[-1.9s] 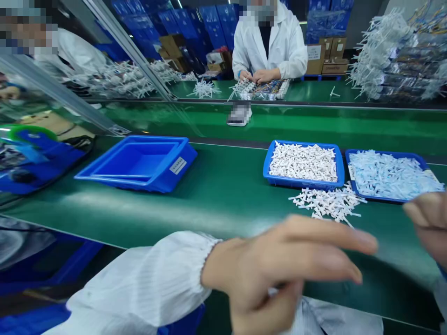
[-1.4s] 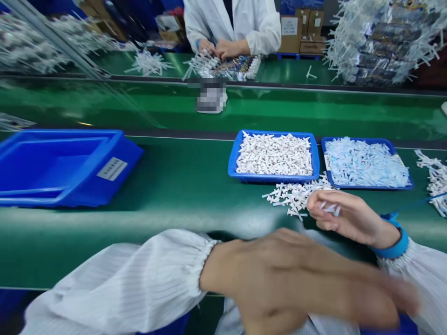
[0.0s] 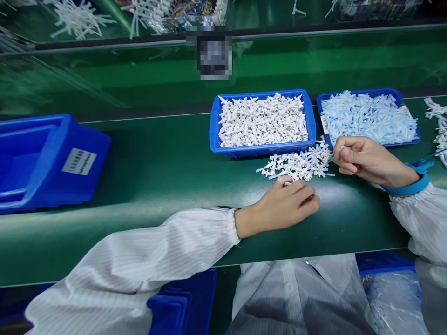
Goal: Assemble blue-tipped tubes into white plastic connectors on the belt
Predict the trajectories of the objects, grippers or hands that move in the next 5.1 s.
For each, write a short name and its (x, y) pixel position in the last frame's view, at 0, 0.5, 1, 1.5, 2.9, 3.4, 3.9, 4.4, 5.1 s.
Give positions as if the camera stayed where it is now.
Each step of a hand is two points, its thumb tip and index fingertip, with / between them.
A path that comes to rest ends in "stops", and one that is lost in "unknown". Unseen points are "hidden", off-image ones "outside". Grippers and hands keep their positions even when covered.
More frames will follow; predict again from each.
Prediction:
bunch of blue-tipped tubes: (344, 152) (342, 156) (337, 156) (328, 153) hidden hidden hidden hidden hidden
white plastic connector: (288, 183) (297, 165) (309, 192) hidden hidden hidden hidden hidden hidden
left hand: (311, 197)/(313, 201) (327, 180)/(327, 178) (297, 119)/(294, 118) (308, 186)/(310, 186) unknown
right hand: (338, 150)/(341, 160) (341, 144)/(335, 155) (338, 147)/(330, 154) (327, 159)/(319, 156) (294, 189)/(290, 190) (297, 187)/(291, 189) (308, 188)/(294, 190) (311, 190)/(296, 190) (312, 189)/(305, 195)

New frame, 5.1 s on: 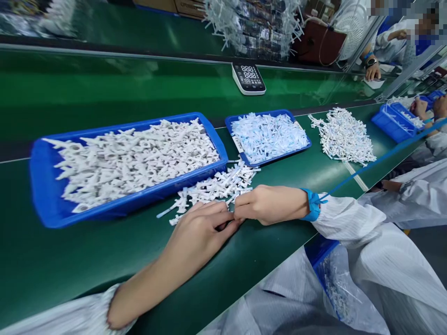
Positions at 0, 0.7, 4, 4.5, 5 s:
right hand: (246, 211)/(242, 219) (242, 218)/(249, 220) (267, 205)/(264, 220) (270, 209)/(267, 221) unknown

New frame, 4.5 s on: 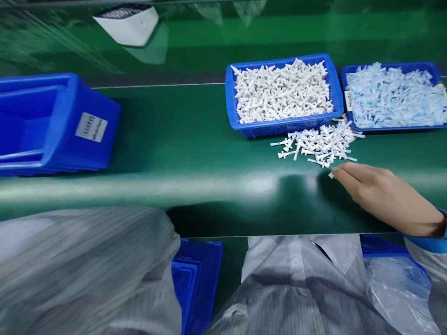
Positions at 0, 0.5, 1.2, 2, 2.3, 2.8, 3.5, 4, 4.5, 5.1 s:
bunch of blue-tipped tubes: hidden hidden (406, 126) (349, 180) (353, 176) (358, 168) (346, 168) (347, 166) (351, 169) hidden
white plastic connector: hidden hidden (299, 90) (323, 176) (324, 175) (323, 174) (323, 178) (321, 181) (323, 181) (329, 180)

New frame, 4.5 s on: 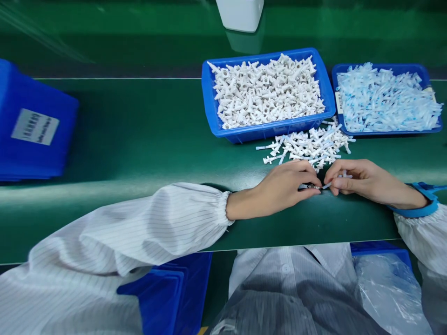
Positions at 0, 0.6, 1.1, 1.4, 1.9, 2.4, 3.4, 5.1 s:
white plastic connector: (314, 187) (321, 185) (320, 188) (319, 186) (321, 186) hidden hidden (332, 159)
left hand: (319, 192)/(320, 189) (326, 190)/(325, 185) (327, 190)/(322, 182) (327, 189)/(322, 181) (324, 191)/(321, 178) (321, 185)/(321, 177) (318, 182)/(321, 184) unknown
right hand: (327, 182)/(323, 188) (327, 182)/(333, 190) (325, 194)/(323, 192) (326, 190)/(322, 190) (326, 186)/(325, 190) (329, 191)/(325, 198) (340, 185)/(329, 198) (339, 158)/(332, 153)

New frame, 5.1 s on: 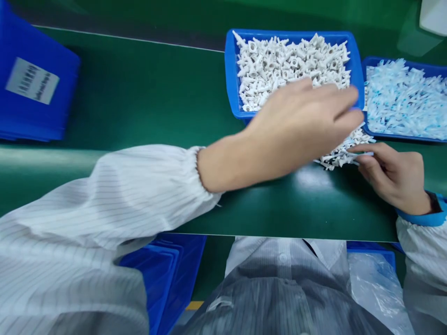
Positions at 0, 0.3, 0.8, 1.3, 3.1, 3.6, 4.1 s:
bunch of blue-tipped tubes: hidden hidden hidden hidden (343, 180) (350, 170) (352, 168)
white plastic connector: hidden hidden hidden (355, 110) (322, 183) (328, 189) (324, 198)
right hand: (355, 157)/(347, 152) (388, 128)/(364, 123) (340, 173)/(334, 181) (356, 170)/(351, 188) (330, 187)/(326, 190) (338, 175)/(334, 177) (335, 174)/(332, 175)

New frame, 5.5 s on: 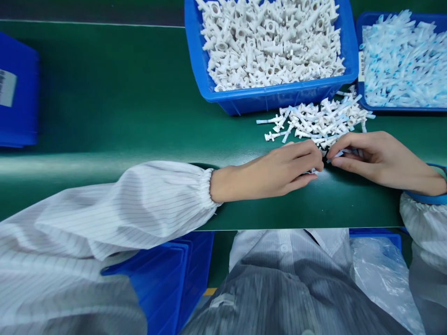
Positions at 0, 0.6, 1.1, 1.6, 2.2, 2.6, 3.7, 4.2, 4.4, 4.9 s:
bunch of blue-tipped tubes: (344, 153) (345, 155) (342, 161) (344, 162) (338, 163) (340, 160) hidden hidden hidden hidden
white plastic connector: (315, 171) (315, 178) (313, 174) (325, 168) (327, 167) (327, 167) hidden hidden hidden hidden
left hand: (315, 176)/(319, 174) (313, 178)/(308, 175) (314, 183)/(318, 171) (329, 176)/(320, 169) (330, 175)/(320, 170) (328, 173)/(317, 170) (330, 172)/(313, 175) (321, 164)/(312, 174) (319, 137)/(320, 151) (265, 72)/(270, 68)
right hand: (327, 163)/(324, 164) (329, 164)/(326, 166) (328, 169)/(327, 171) (332, 173)/(333, 169) (329, 168)/(332, 170) (328, 163)/(332, 169) (349, 164)/(329, 176) (352, 172)/(337, 184) unknown

